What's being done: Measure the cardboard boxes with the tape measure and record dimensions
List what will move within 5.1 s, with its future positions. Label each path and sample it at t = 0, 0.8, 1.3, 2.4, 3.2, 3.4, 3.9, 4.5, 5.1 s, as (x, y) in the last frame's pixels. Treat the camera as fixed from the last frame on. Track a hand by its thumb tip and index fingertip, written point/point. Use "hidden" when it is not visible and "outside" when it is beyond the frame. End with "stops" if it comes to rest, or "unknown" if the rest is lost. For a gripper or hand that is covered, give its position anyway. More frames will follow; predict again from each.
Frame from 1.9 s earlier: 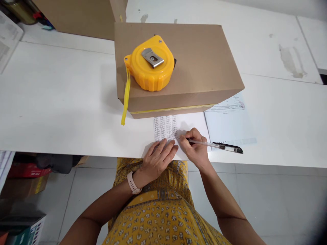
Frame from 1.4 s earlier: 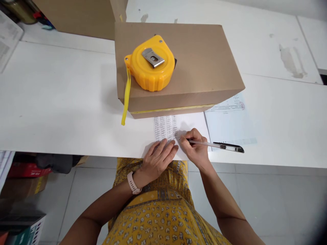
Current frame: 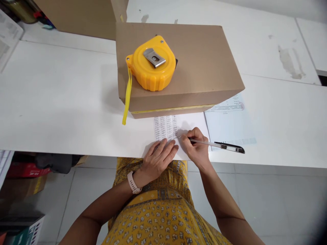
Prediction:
yellow tape measure: (153, 65) (153, 65) (151, 67) (52, 53) (75, 45) (72, 42) (178, 128) (181, 113) (137, 141)
black and clear pen: (212, 144) (222, 126) (224, 133) stops
left hand: (173, 155)/(176, 147) (175, 156)/(177, 147) (171, 92)/(152, 39) (31, 17)/(60, 38) outside/(85, 36) outside/(80, 28) (217, 148)/(195, 128) (233, 104)/(206, 108) (154, 158)/(137, 108)
right hand: (182, 135)/(188, 141) (221, 119)/(215, 114) (224, 117)/(223, 107) (252, 34)/(247, 62) (214, 43)/(215, 70) (217, 41)/(229, 62) (173, 1)/(186, 21) (170, 12)/(181, 25) outside/(226, 1)

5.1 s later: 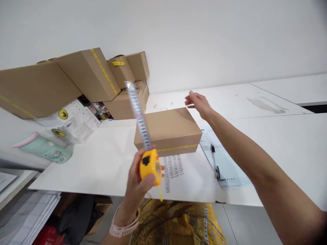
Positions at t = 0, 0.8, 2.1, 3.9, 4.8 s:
yellow tape measure: (151, 167) (141, 170) (181, 186) hidden (166, 115)
black and clear pen: (215, 161) (215, 161) (215, 161) hidden (209, 152)
cardboard box with yellow tape: (168, 132) (173, 127) (172, 130) (177, 122) (177, 122)
left hand: (156, 166)/(150, 148) (146, 173)/(144, 150) (189, 195)/(182, 170) unknown
right hand: (188, 91)/(186, 102) (191, 108)/(188, 107) (183, 113)/(172, 108) (210, 164)/(207, 155) (203, 166)/(202, 156)

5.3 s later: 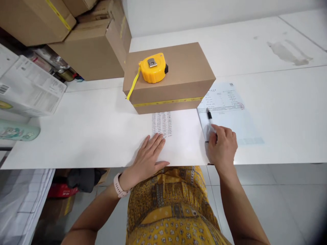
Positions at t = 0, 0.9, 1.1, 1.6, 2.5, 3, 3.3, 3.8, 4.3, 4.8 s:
black and clear pen: (211, 123) (190, 152) (192, 155) (200, 162) (199, 158) (198, 158) (200, 158) (198, 157) (199, 158) (200, 152)
left hand: (170, 161)/(168, 139) (172, 165)/(172, 161) stops
right hand: (214, 132)/(209, 124) (197, 145)/(178, 143) (171, 150)/(172, 146) (170, 152)/(176, 157) (169, 152)/(173, 156) (168, 152)/(173, 157) (169, 151)/(174, 156) (169, 152)/(174, 156) (170, 151)/(174, 156) (171, 149)/(176, 154)

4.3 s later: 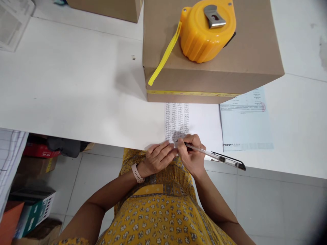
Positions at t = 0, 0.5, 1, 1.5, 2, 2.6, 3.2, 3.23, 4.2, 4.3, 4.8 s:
yellow tape measure: (207, 30) (207, 30) (207, 30) (207, 30) (207, 30) (207, 30) (207, 30) (207, 30) (207, 30) (207, 30) (215, 18)
black and clear pen: (212, 155) (217, 150) (212, 152) (213, 151) (213, 151) (214, 150) (215, 149) (215, 150) (232, 139) (223, 132) (209, 126)
left hand: (174, 154)/(177, 151) (175, 154)/(178, 151) (175, 154)/(178, 150) (175, 154)/(178, 150) (175, 154)/(177, 150) (176, 154)/(177, 150) (176, 154)/(177, 150) (176, 154)/(177, 150) (176, 157)/(180, 153) (176, 154)/(183, 149) (231, 44)/outside
right hand: (179, 140)/(184, 147) (182, 139)/(187, 146) (179, 140)/(184, 145) (180, 140)/(185, 146) (180, 140)/(185, 146) (181, 140)/(187, 146) (182, 139)/(187, 146) (182, 139)/(188, 146) (226, 124)/(222, 118) (229, 123)/(221, 113) (247, 122)/(247, 112)

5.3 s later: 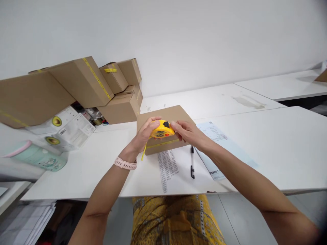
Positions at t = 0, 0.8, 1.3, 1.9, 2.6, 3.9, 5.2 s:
yellow tape measure: (161, 129) (126, 125) (126, 125) (135, 142) (179, 153) (129, 138) (163, 157)
cardboard box with yellow tape: (166, 129) (166, 129) (166, 129) (166, 129) (166, 129) (162, 125) (160, 113)
left hand: (160, 120)/(162, 119) (127, 118)/(130, 122) (127, 118)/(130, 122) (136, 140)/(145, 135) (175, 141)/(179, 146) (130, 134)/(130, 132) (164, 153)/(165, 149)
right hand: (171, 118)/(178, 132) (182, 112)/(186, 118) (181, 111)/(182, 119) (184, 100)/(186, 107) (163, 107)/(165, 110) (180, 109)/(182, 107) (169, 99)/(160, 96)

